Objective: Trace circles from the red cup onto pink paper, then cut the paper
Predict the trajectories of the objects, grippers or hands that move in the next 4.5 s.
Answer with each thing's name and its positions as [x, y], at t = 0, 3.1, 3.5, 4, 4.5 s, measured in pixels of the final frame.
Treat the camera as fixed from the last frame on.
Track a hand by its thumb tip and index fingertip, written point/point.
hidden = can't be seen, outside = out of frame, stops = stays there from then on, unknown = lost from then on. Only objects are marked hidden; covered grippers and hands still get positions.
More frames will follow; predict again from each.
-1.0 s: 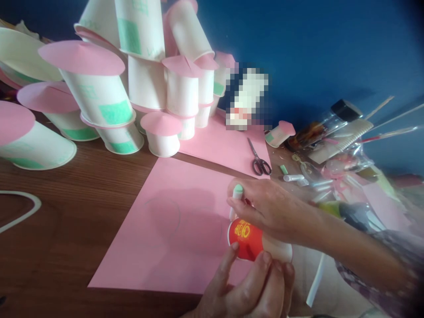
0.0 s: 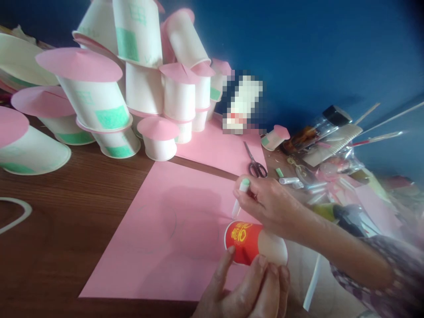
white marker pen with green end: [240, 197] [259, 202] [275, 211] [306, 254] [325, 261]
right hand: [238, 188]/[254, 201] [263, 195]/[266, 203] [280, 207]/[279, 215] [306, 255]/[303, 259] [330, 261]/[318, 259]

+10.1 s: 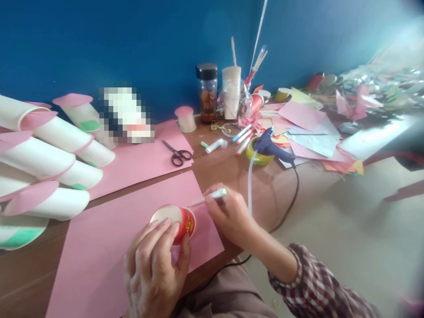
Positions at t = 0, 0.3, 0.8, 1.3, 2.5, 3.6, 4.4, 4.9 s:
white marker pen with green end: [208, 198] [205, 197] [206, 194] [205, 197] [221, 222] [218, 233] [222, 252] [217, 255]
right hand: [211, 199]/[205, 200] [207, 199]/[202, 200] [207, 196]/[203, 199] [206, 197]/[203, 200] [220, 221]/[216, 223] [216, 233]/[215, 233] [221, 260]/[213, 252] [216, 262]/[209, 255]

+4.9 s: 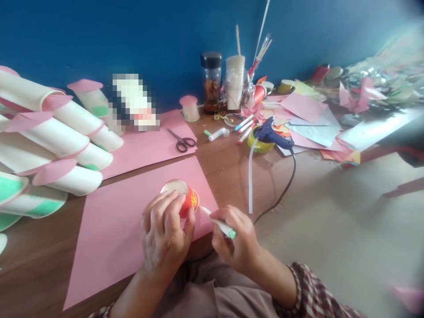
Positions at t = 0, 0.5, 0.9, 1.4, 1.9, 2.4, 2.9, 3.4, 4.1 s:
white marker pen with green end: [219, 223] [222, 221] [216, 230] [219, 222] [221, 221] [232, 218] [238, 214] [232, 223] [180, 150]
left hand: [190, 209]/[182, 194] [191, 208]/[183, 194] [191, 209]/[184, 194] [190, 209]/[184, 194] [192, 209]/[185, 193] [190, 211]/[185, 194] [168, 211]/[186, 198] [164, 208]/[184, 202] [191, 212]/[183, 194]
right hand: [218, 229]/[211, 222] [220, 226]/[215, 220] [215, 233]/[210, 228] [218, 227]/[212, 222] [220, 224]/[215, 219] [225, 225]/[222, 220] [243, 208]/[238, 213] [236, 218]/[231, 219] [179, 142]/[179, 148]

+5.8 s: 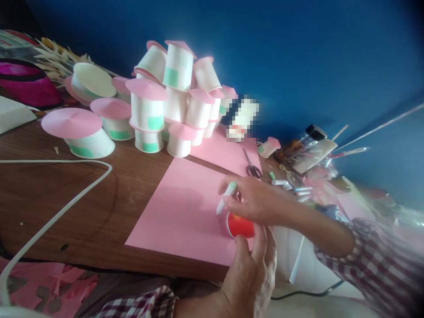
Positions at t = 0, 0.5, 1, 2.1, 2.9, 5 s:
white marker pen with green end: [226, 198] [224, 197] [222, 204] [222, 197] [225, 194] [241, 287]
left hand: [267, 256]/[270, 231] [266, 255]/[270, 231] [266, 258]/[270, 235] [267, 258]/[271, 234] [267, 256]/[271, 232] [261, 232]/[266, 244]
right hand: [230, 200]/[223, 199] [226, 197]/[231, 205] [227, 205]/[234, 212] [226, 198]/[238, 205] [227, 193]/[238, 203] [243, 289]/[235, 267]

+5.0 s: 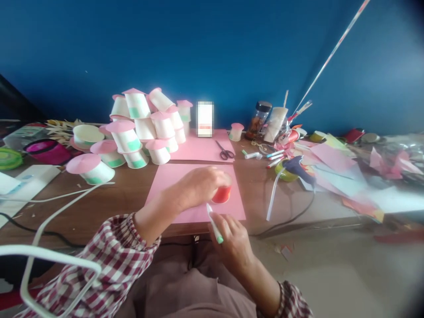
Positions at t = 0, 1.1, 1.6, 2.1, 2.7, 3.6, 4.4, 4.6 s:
white marker pen with green end: [215, 224] [207, 216] [214, 218] [218, 222] [213, 215] [218, 218] [218, 219] [215, 217]
left hand: [214, 186]/[222, 193] [219, 185]/[230, 191] [217, 184]/[230, 190] stops
right hand: [216, 225]/[208, 214] [212, 215]/[207, 208] [216, 219]/[212, 212] [216, 220]/[215, 212] [216, 214]/[212, 205] [217, 216]/[214, 209] [217, 217]/[214, 210] [214, 214]/[210, 206]

